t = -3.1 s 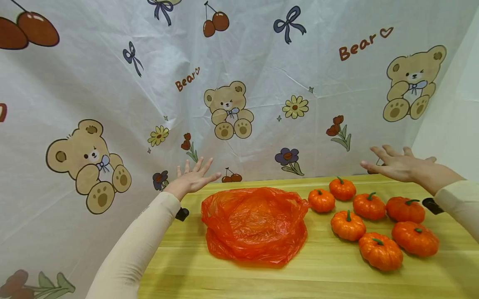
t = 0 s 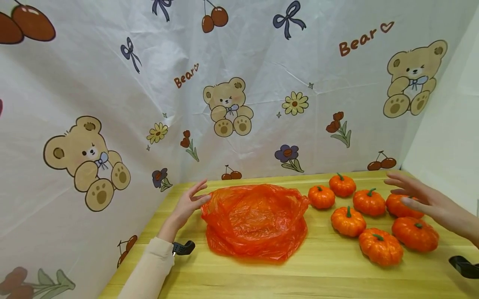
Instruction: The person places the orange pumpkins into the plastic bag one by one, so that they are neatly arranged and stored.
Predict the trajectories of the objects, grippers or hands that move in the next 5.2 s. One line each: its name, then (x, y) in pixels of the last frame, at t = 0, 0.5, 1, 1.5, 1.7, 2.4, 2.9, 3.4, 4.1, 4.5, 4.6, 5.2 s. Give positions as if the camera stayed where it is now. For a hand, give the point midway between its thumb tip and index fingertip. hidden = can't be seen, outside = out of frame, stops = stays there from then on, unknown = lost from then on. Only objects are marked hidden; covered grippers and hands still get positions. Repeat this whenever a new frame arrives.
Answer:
small orange pumpkin: (415, 234) (415, 234) (415, 234) (415, 236) (416, 235) (413, 226) (398, 212) (370, 199) (340, 188) (318, 183) (314, 182) (283, 179)
left hand: (211, 189) (212, 196) (212, 196) (212, 198) (212, 199) (214, 201) stops
right hand: (398, 187) (404, 201) (408, 215) (410, 229) (410, 231) (410, 224) (395, 209) (367, 195) (338, 185) (316, 181) (311, 180) (280, 178)

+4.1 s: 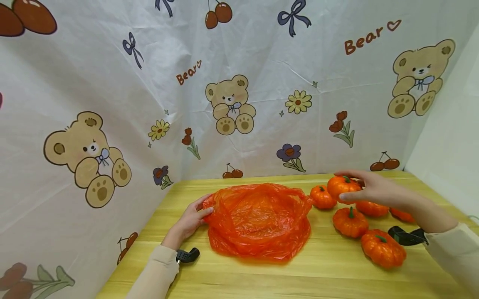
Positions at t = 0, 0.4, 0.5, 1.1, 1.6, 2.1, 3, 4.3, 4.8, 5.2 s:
small orange pumpkin: (344, 188) (322, 183) (317, 182) (286, 179) (262, 181) (248, 188) (235, 198) (231, 199) stops
right hand: (342, 185) (319, 180) (314, 179) (283, 177) (260, 181) (245, 190) (233, 199) (235, 197) (238, 196) (238, 193)

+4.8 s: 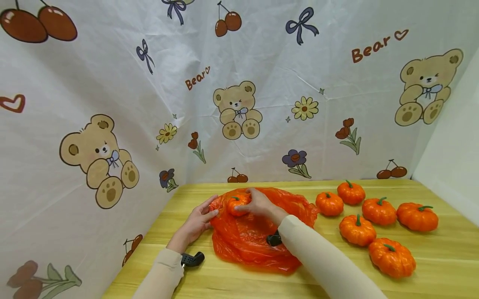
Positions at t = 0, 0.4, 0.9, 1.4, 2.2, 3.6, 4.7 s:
right hand: (243, 201) (243, 198) (249, 199) (259, 205) (300, 211) (382, 233) (394, 256)

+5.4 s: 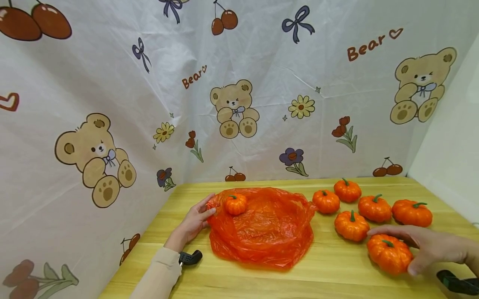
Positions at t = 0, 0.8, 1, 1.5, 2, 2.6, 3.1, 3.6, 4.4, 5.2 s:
small orange pumpkin: (390, 253) (374, 229) (364, 222) (345, 211) (319, 195) (296, 187) (278, 184) (261, 185) (255, 193) (253, 200)
right hand: (394, 250) (375, 224) (366, 218) (346, 207) (321, 193) (299, 185) (277, 184) (261, 186) (255, 194) (256, 199)

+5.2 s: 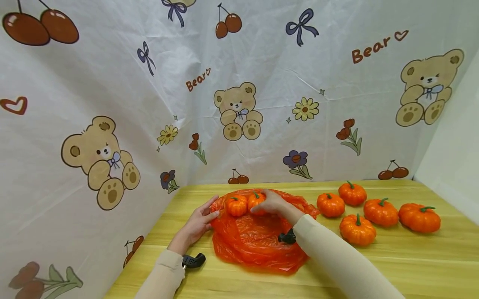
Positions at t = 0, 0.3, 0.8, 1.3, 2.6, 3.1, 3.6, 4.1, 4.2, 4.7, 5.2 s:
right hand: (259, 202) (260, 203) (261, 203) (261, 203) (267, 200) (278, 198) (296, 200) (323, 204) (327, 204) (344, 202) (353, 206)

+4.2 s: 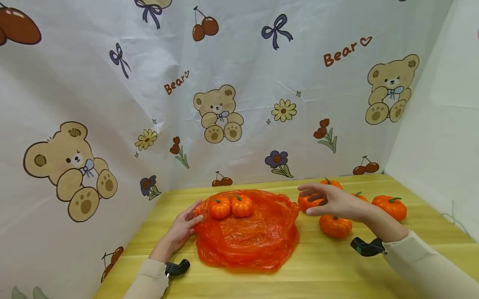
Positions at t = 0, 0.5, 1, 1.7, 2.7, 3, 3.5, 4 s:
small orange pumpkin: (335, 224) (335, 224) (335, 224) (335, 224) (335, 224) (333, 219) (321, 206) (309, 196)
right hand: (307, 201) (322, 197) (331, 201) (335, 217) (336, 222) (334, 217) (322, 203) (310, 193)

